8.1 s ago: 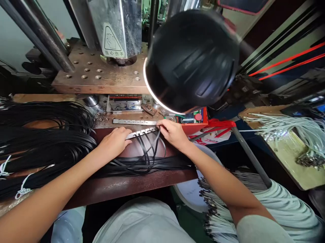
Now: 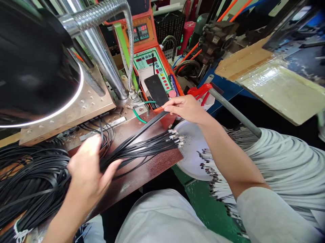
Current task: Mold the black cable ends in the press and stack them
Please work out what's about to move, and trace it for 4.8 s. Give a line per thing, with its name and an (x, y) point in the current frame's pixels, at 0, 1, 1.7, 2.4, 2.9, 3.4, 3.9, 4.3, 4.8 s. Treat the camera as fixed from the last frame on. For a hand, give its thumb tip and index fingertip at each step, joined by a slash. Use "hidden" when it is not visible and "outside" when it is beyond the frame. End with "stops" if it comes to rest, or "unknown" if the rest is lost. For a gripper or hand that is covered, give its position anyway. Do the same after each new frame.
handful of black cables with metal plugs: (133, 138) (144, 133) (129, 125) (130, 136) (130, 135) (117, 126) (127, 138) (146, 144) (132, 132)
left hand: (120, 159)/(105, 135) (145, 142)/(143, 141) (138, 132)/(132, 133) (129, 149)/(129, 145) (127, 143)/(128, 143) (121, 130)/(117, 134) (135, 145)/(129, 153) (147, 156)/(143, 150) (140, 140)/(132, 142)
right hand: (163, 108)/(162, 109) (169, 129)/(169, 128) (168, 138)/(171, 141) (167, 138)/(169, 140) (167, 142)/(169, 144) (153, 146)/(150, 137) (180, 125)/(172, 120) (180, 128)/(178, 127) (183, 148)/(185, 147)

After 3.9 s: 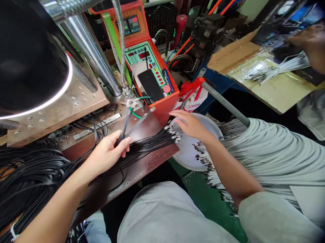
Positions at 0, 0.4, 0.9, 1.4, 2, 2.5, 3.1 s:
handful of black cables with metal plugs: (123, 134) (144, 139) (129, 127) (149, 148) (115, 133) (110, 127) (131, 129)
left hand: (132, 139)/(127, 148) (145, 151)/(140, 145) (137, 135)/(129, 138) (151, 164)/(141, 168) (128, 140)/(127, 144) (123, 142)/(123, 141) (140, 140)/(135, 140)
right hand: (176, 119)/(168, 114) (175, 121)/(174, 121) (180, 141)/(181, 140) (178, 126)/(179, 128) (179, 134)/(175, 128) (170, 113)/(168, 114) (164, 105)/(163, 104)

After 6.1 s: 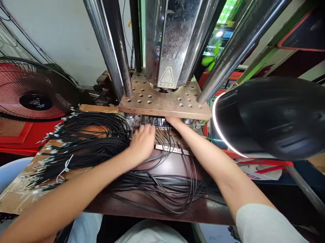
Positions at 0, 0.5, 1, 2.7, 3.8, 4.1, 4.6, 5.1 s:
slotted metal jig bar: (156, 122) hidden hidden (155, 132) stops
slotted metal jig bar: (173, 150) (173, 150) (173, 150) (173, 150) (182, 152) (179, 151) (174, 150) (179, 151)
small set of flat black cables: (192, 179) (192, 179) (192, 179) (192, 179) (182, 177) (183, 177) (181, 176) (180, 176)

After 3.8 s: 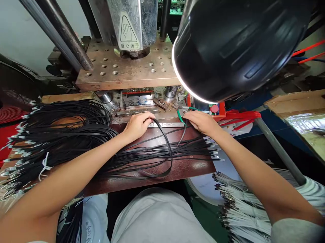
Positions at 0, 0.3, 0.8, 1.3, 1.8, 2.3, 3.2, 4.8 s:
slotted metal jig bar: (165, 125) (162, 125) (157, 125) (162, 125) (165, 124) (158, 125) (166, 124) (162, 124)
left hand: (151, 120)/(155, 120) (154, 122)/(157, 122) (152, 124)/(155, 124) (154, 126)/(157, 125) (146, 120)/(149, 122) (148, 124)/(152, 123) (149, 123)/(151, 125) (147, 128)/(147, 124)
right hand: (188, 119)/(182, 119) (166, 122)/(167, 123) (160, 123)/(158, 121) (171, 123)/(165, 120) (192, 123)/(188, 122) (168, 125)/(164, 123) (210, 132)/(205, 131) (187, 117)/(187, 116)

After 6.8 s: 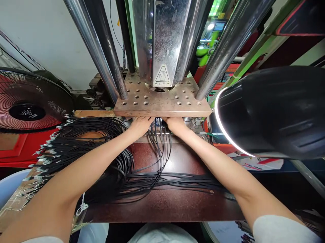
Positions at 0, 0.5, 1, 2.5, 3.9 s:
small set of flat black cables: (160, 147) (159, 145) (160, 147) (175, 153) (175, 153)
left hand: (149, 122)/(155, 115) (148, 120)/(147, 119) (146, 128)/(148, 123) unknown

